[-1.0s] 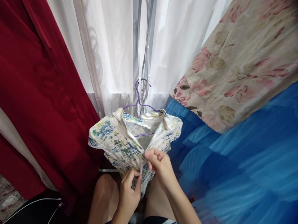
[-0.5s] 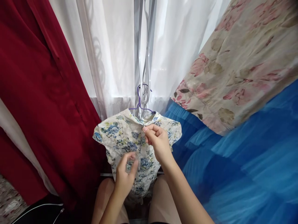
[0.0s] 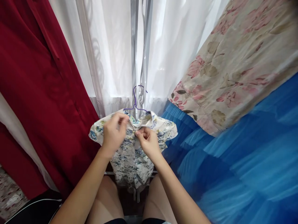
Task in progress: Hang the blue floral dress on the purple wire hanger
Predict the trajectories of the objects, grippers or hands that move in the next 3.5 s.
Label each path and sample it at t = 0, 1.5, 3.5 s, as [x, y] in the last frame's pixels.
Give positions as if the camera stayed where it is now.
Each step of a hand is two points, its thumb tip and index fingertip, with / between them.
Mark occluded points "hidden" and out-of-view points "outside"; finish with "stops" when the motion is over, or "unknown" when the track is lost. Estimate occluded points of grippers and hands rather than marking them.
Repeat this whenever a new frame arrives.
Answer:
blue floral dress: [133, 149] [146, 177] [139, 151]
left hand: [124, 117]/[125, 118] [151, 175]/[149, 158] [112, 115]/[116, 112]
right hand: [136, 133]/[139, 137] [141, 189]/[137, 176] [158, 125]/[154, 128]

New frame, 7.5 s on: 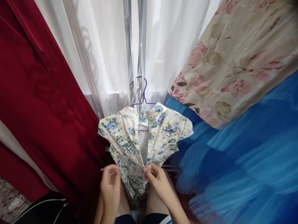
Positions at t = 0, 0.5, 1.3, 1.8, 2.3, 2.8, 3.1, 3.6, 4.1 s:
blue floral dress: [140, 148] [144, 141] [139, 145] [144, 150] [145, 142] [154, 148] [152, 157] [149, 190] [160, 182]
left hand: [119, 172]/[116, 168] [143, 172]/[144, 174] [143, 172]/[143, 171] [142, 117]/[144, 119] [97, 129]/[98, 130] [133, 155]/[136, 159] [151, 172]/[156, 179] [138, 186]/[138, 193] [120, 181]/[112, 180]
right hand: [144, 168]/[147, 176] [144, 163]/[146, 172] [150, 119]/[149, 125] [149, 123]/[152, 130] [158, 131]/[159, 138] [166, 153]/[168, 157] unknown

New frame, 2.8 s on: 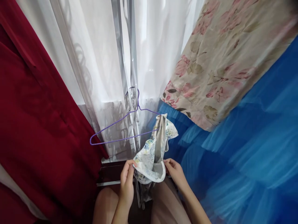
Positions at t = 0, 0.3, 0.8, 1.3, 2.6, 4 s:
blue floral dress: [153, 156] [152, 166] [151, 202] [162, 192] [136, 172] [141, 159]
left hand: [132, 165]/[135, 169] [152, 182]/[158, 189] [140, 199]/[140, 207] [121, 196]/[111, 196] [117, 119]/[117, 122] [117, 116]/[113, 120]

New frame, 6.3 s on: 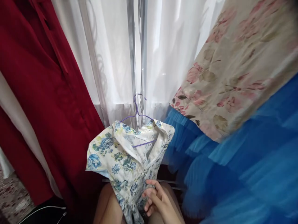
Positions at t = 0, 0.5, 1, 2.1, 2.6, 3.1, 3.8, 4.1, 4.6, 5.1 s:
blue floral dress: hidden [130, 162] [130, 162] [132, 150] [129, 151] [133, 151] [143, 152] [147, 162] [139, 199] [158, 192]
right hand: [147, 189]/[146, 184] [135, 170]/[138, 175] [141, 175]/[144, 185] [135, 135]/[136, 139] [138, 132]/[139, 136] [138, 133]/[140, 137] [146, 161]/[147, 165] [153, 173]/[154, 177] [144, 178]/[146, 190] [156, 180]/[153, 188]

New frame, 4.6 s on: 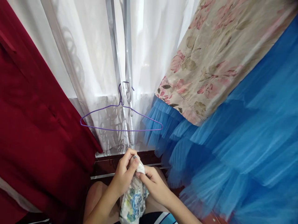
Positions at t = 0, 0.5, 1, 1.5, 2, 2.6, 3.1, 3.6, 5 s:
blue floral dress: [134, 194] [152, 182] [159, 191] [165, 186] [143, 154] [127, 154] [130, 156] [130, 157] [63, 199]
purple wire hanger: [122, 116] [122, 116] [122, 116] [122, 116] [122, 116] [122, 116] [122, 116] [122, 116] [72, 151]
left hand: [137, 158]/[138, 160] [154, 187]/[154, 177] [147, 205]/[135, 207] [128, 193]/[123, 192] [131, 192]/[129, 181] [85, 127]/[87, 128] [96, 109]/[96, 110] [95, 120]/[100, 121] unknown
right hand: [137, 171]/[140, 183] [151, 172]/[148, 180] [163, 174]/[165, 185] [174, 152]/[177, 158] [142, 107]/[145, 117] [141, 118]/[135, 121] [144, 118]/[143, 124] unknown

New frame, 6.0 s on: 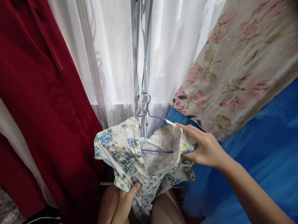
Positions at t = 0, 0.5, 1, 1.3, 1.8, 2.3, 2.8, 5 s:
blue floral dress: [142, 163] [147, 157] [144, 163] [150, 152] [145, 155] [154, 159] [154, 157] [175, 194]
purple wire hanger: [149, 128] [153, 121] stops
left hand: [139, 187]/[136, 171] [136, 190]/[134, 179] [124, 189]/[116, 184] [151, 191]/[150, 184] [153, 193]/[153, 200] [149, 157]/[147, 144] [153, 134]/[154, 134] [127, 199]/[129, 200]
right hand: [183, 148]/[178, 123] [154, 189]/[153, 190] [159, 189]/[161, 198] [155, 190]/[159, 201] [158, 137]/[159, 146] [163, 139]/[165, 148] [159, 137]/[160, 145] [181, 165]/[176, 164]

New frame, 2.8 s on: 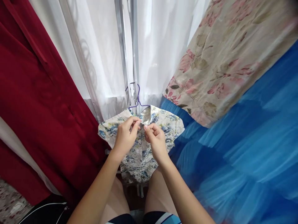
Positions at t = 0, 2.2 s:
blue floral dress: [141, 144] [161, 174]
left hand: [140, 124]/[142, 123] [119, 182]/[122, 183]
right hand: [145, 126]/[147, 133] [167, 150]/[163, 150]

